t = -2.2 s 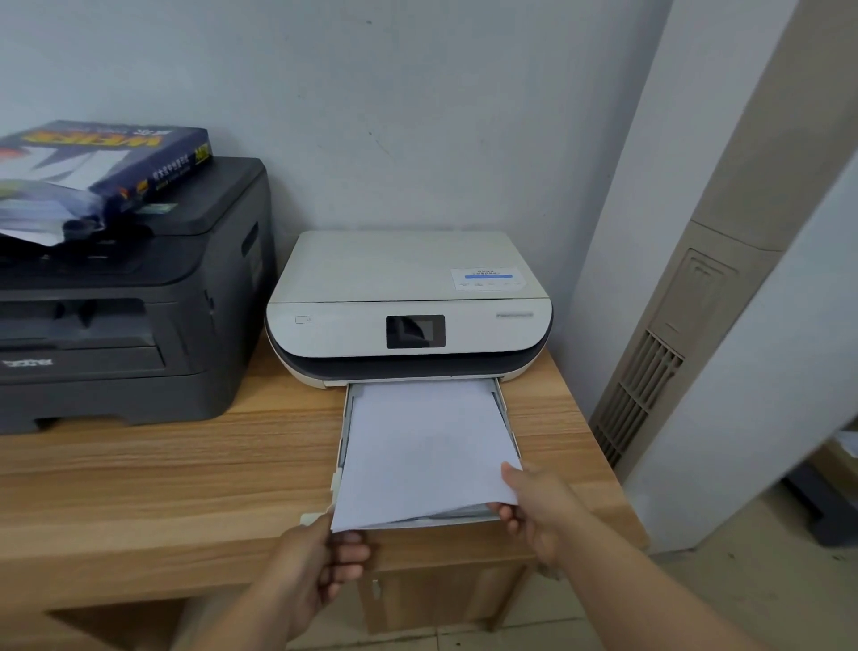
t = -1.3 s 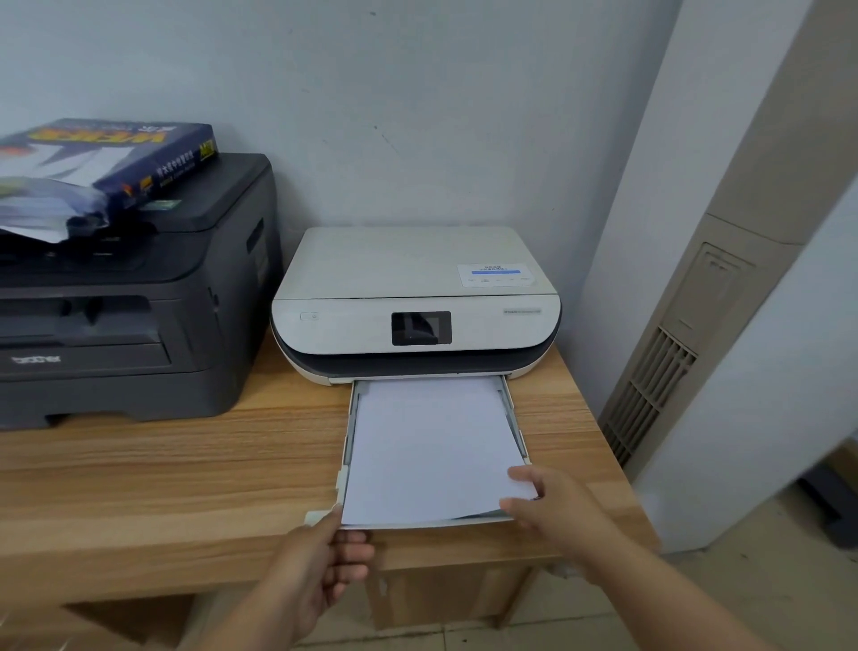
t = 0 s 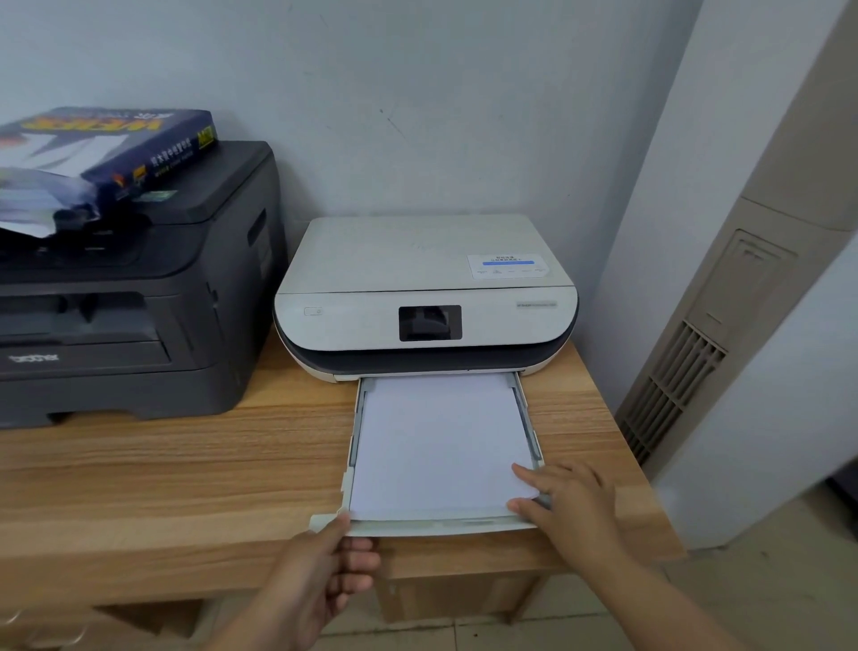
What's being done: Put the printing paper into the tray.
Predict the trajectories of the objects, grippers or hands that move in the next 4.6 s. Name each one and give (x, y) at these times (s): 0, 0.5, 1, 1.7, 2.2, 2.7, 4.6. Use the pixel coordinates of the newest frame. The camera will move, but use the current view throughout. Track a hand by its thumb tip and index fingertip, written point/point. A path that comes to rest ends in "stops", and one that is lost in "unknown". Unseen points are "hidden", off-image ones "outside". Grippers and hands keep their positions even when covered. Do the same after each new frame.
left hand: (345, 508)/(368, 546) (346, 508)/(367, 546) (345, 509)/(367, 547) (350, 501)/(371, 547) (315, 438)/(325, 465) (330, 428)/(351, 435) (337, 431)/(355, 435)
right hand: (507, 486)/(512, 445) (502, 525)/(505, 501) (507, 527)/(514, 503) (492, 498)/(493, 464) (554, 442)/(549, 454) (551, 450)/(537, 460) (537, 446)/(521, 448)

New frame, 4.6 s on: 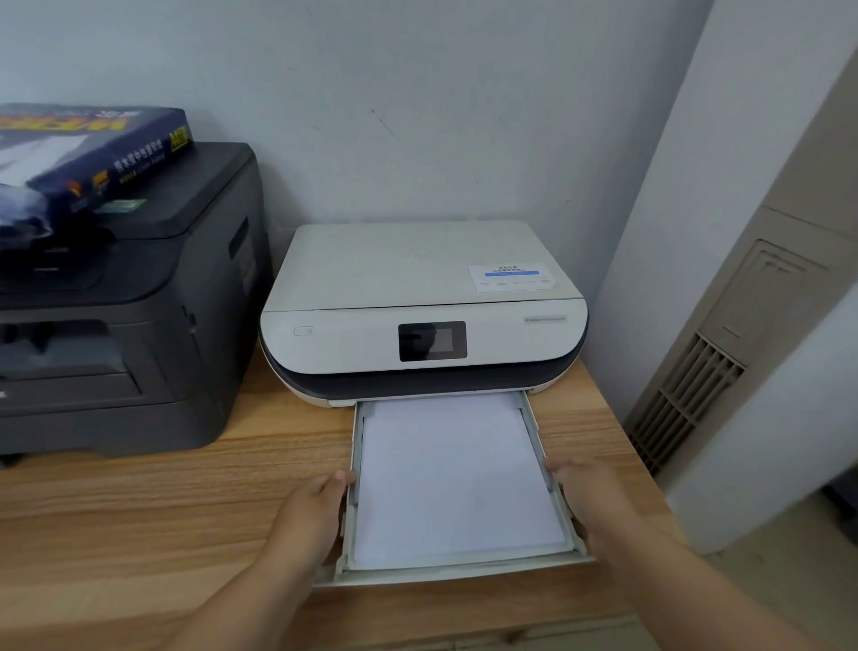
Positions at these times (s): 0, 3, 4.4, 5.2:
left hand: (334, 466)/(354, 468) (352, 465)/(373, 479) (351, 492)/(361, 486) (359, 571)/(300, 468)
right hand: (552, 474)/(535, 476) (558, 468)/(539, 460) (583, 501)/(543, 480) (553, 560)/(596, 463)

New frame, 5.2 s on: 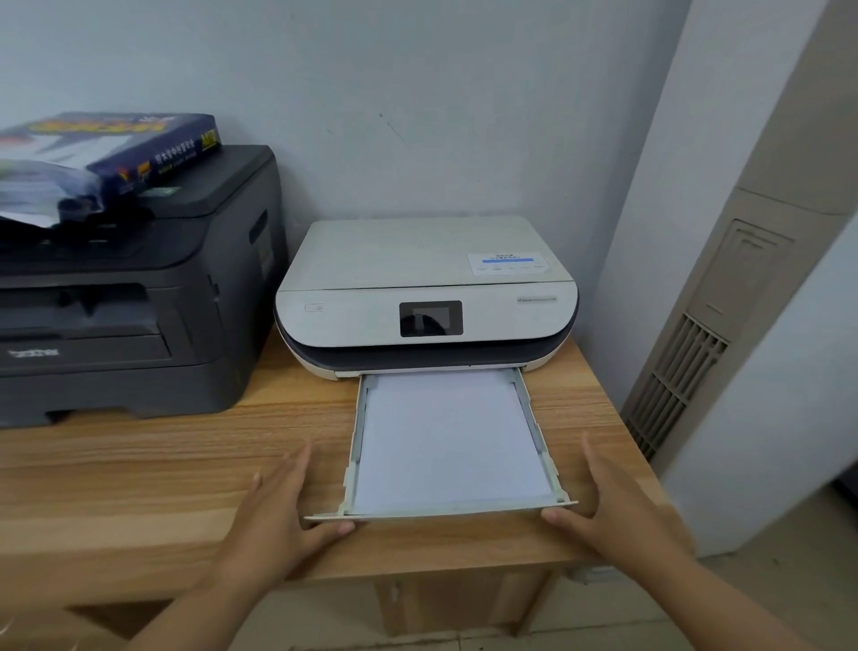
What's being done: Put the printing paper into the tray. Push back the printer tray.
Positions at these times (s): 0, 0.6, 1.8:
printer paper tray: (448, 450) (446, 399) (436, 370)
left hand: (357, 513)/(307, 424) (374, 430)/(306, 350) (372, 385)/(348, 293)
right hand: (535, 510)/(580, 427) (515, 425)/(568, 335) (510, 386)/(493, 295)

